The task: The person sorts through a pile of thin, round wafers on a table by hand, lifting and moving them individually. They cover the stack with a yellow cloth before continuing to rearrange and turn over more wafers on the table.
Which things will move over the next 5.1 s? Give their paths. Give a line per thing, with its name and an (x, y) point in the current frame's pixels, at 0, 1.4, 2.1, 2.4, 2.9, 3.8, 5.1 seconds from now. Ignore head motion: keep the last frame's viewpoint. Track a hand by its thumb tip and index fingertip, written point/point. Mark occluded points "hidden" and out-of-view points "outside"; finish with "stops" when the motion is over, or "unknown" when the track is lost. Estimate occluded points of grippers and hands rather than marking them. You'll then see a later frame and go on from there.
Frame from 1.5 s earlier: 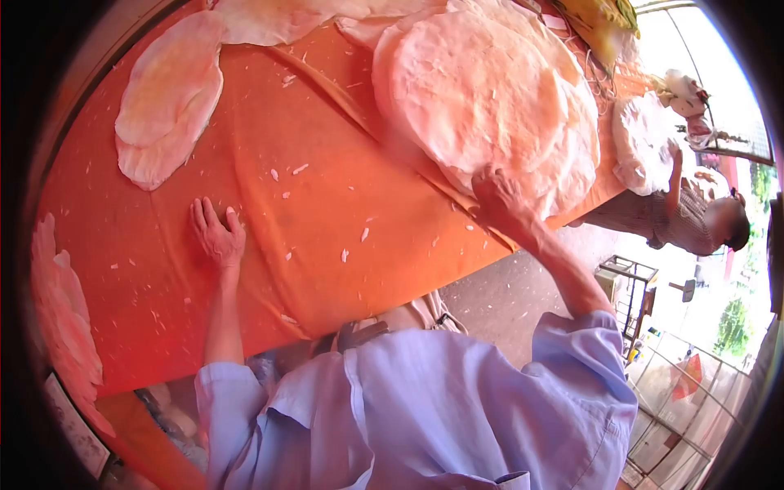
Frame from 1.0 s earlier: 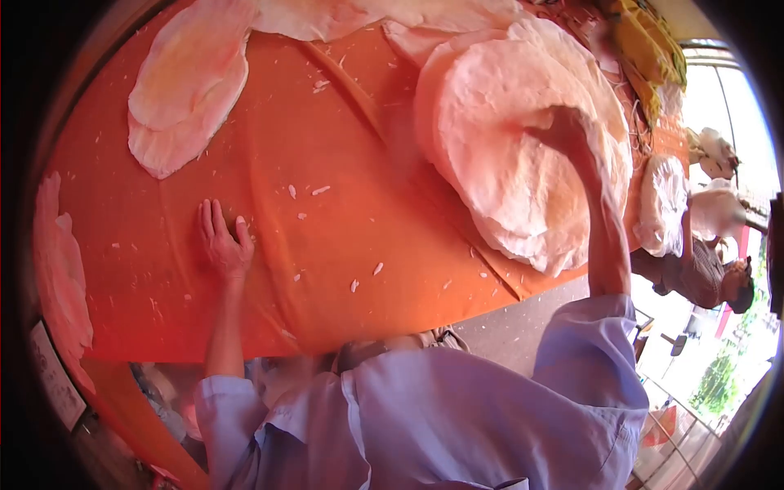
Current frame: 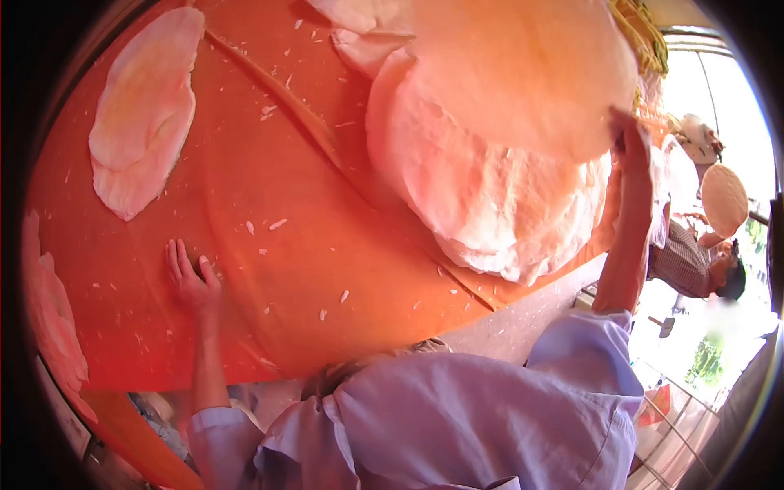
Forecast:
thin round wafer: (524, 67) (586, 4) (483, 179) (474, 170) (474, 170) (474, 170) hidden
thin round wafer: (370, 44) (370, 44) (370, 44) (370, 44) (382, 17) hidden hidden
left hand: (199, 257)/(178, 240) (199, 256)/(178, 240) (199, 255)/(179, 240) (200, 258)/(178, 243) (197, 259)/(176, 241) (197, 257)/(179, 240) (170, 212)/(150, 194)

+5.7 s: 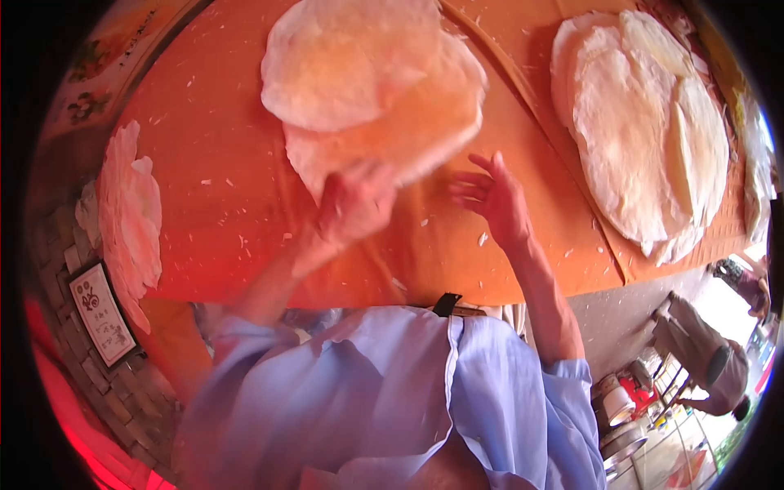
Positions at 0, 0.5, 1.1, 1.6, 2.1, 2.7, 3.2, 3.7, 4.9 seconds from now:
thin round wafer: (350, 59) (371, 78) (396, 122) (396, 120) (334, 105) outside (640, 79) stops
thin round wafer: (398, 132) (421, 174) (414, 201) (435, 198) (539, 177) (678, 182) stops
left hand: (389, 180)/(388, 171) (419, 143)/(414, 108) (451, 199)/(445, 174) (442, 182)/(455, 157) (277, 115)/(286, 84) unknown
right hand: (490, 162)/(470, 162) (490, 166)/(460, 162) (495, 160)/(460, 154) (461, 186)/(463, 167) (647, 212)/(646, 183) (646, 251)/(673, 256) (626, 256)/(652, 256) stops

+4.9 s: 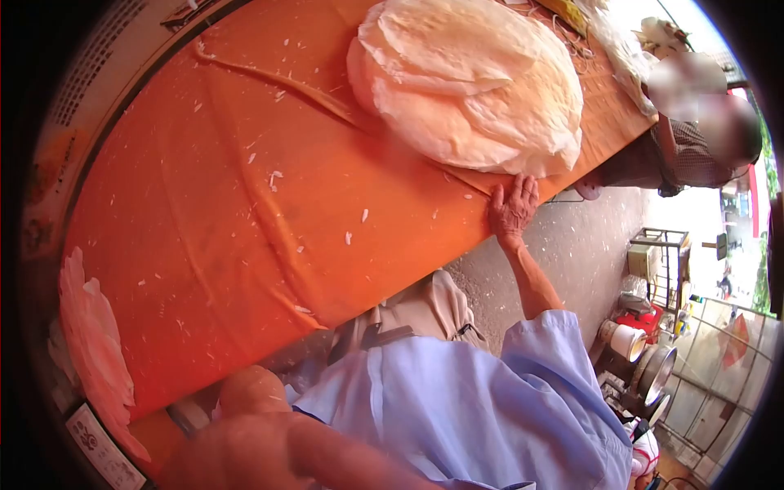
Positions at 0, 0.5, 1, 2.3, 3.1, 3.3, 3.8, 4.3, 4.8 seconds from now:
yellow patterned cloth: (566, 12) (566, 12) (566, 12) outside (637, 2) (651, 32) (614, 26) (587, 32) (607, 9)
right hand: (498, 187)/(522, 173) (508, 202)/(526, 179) (580, 198)/(581, 195) outside unknown

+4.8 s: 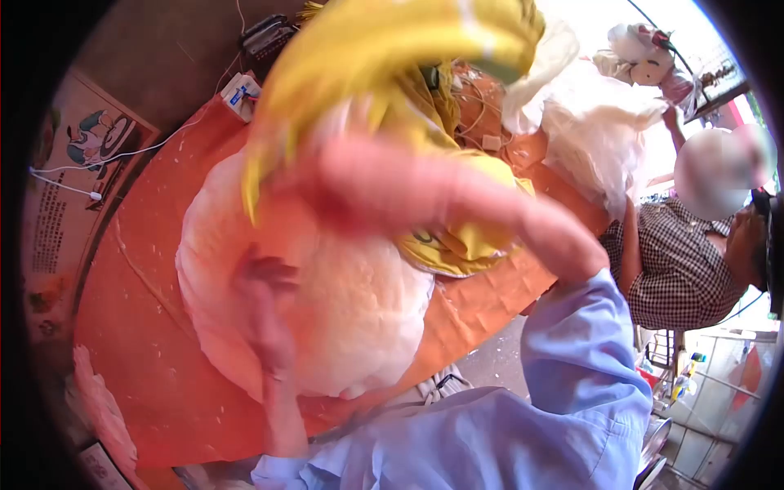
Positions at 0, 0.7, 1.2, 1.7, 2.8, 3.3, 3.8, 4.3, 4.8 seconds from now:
yellow patterned cloth: (404, 104) (369, 193) (279, 237) (309, 239) stops
torn white wafer: hidden (490, 133) (490, 133) (490, 133) (398, 249) (389, 252) (370, 351) (361, 343) (352, 336)
left hand: (267, 283)/(263, 246) (366, 226)/(366, 214) (100, 346)/(99, 324) (195, 407)/(195, 403) (324, 299)/(353, 279) (337, 307)/(343, 285) (306, 334)/(315, 295) (283, 360)/(283, 316) (270, 412)/(259, 367)
right hand: (332, 214)/(297, 211) (422, 333)/(411, 303) (448, 361)/(447, 349) (464, 312)/(469, 293) (482, 260)/(477, 260) (482, 262)/(480, 258) (478, 347)/(482, 343) (447, 349)/(450, 343) (411, 368)/(407, 350)

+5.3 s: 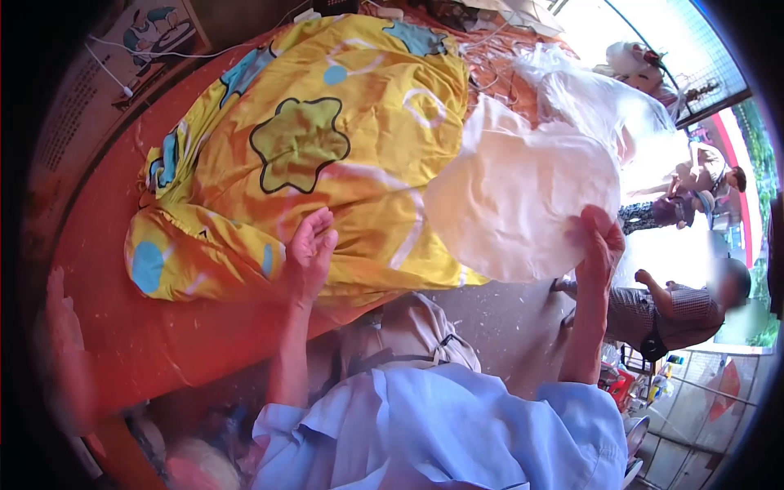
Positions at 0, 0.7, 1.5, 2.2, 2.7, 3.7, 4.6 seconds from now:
torn white wafer: (524, 196) (526, 32) (529, 11) (529, 11) (529, 11) hidden hidden
left hand: (334, 233)/(326, 210) (368, 208)/(337, 189) (364, 208)/(338, 184) (298, 396)/(288, 389) (353, 429)/(347, 426) (290, 466)/(293, 463) (166, 449)/(167, 446)
right hand: (584, 211)/(585, 205) (572, 24)/(571, 23) (481, 124)/(483, 113) (384, 274)/(373, 246) (301, 303)/(287, 288) (183, 352)/(166, 338) (143, 322)/(143, 304)

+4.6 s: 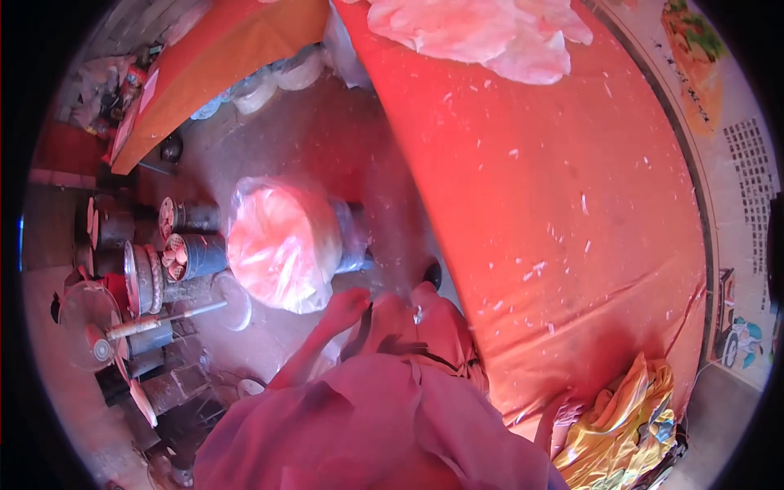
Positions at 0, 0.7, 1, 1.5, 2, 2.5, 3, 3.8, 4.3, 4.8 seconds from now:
small stack of round wafers: (443, 24) (443, 24) (442, 25) (453, 24) (429, 8) (434, 2) outside (433, 9) (410, 5) (410, 5)
thin round wafer: (533, 51) (533, 51) (533, 51) (533, 51) (533, 51) (533, 51) (530, 53) outside outside outside
left hand: (365, 303)/(366, 295) (354, 77)/(358, 73) (391, 24)/(387, 19) (406, 13)/(406, 13) outside outside outside outside outside outside
right hand: (574, 389)/(588, 390) (481, 186)/(513, 176) (482, 182)/(515, 173) (490, 135)/(507, 137) (445, 73)/(463, 71) (503, 72)/(516, 87) (542, 79)/(561, 99) outside (536, 32)/(556, 43) (454, 60)/(480, 58)

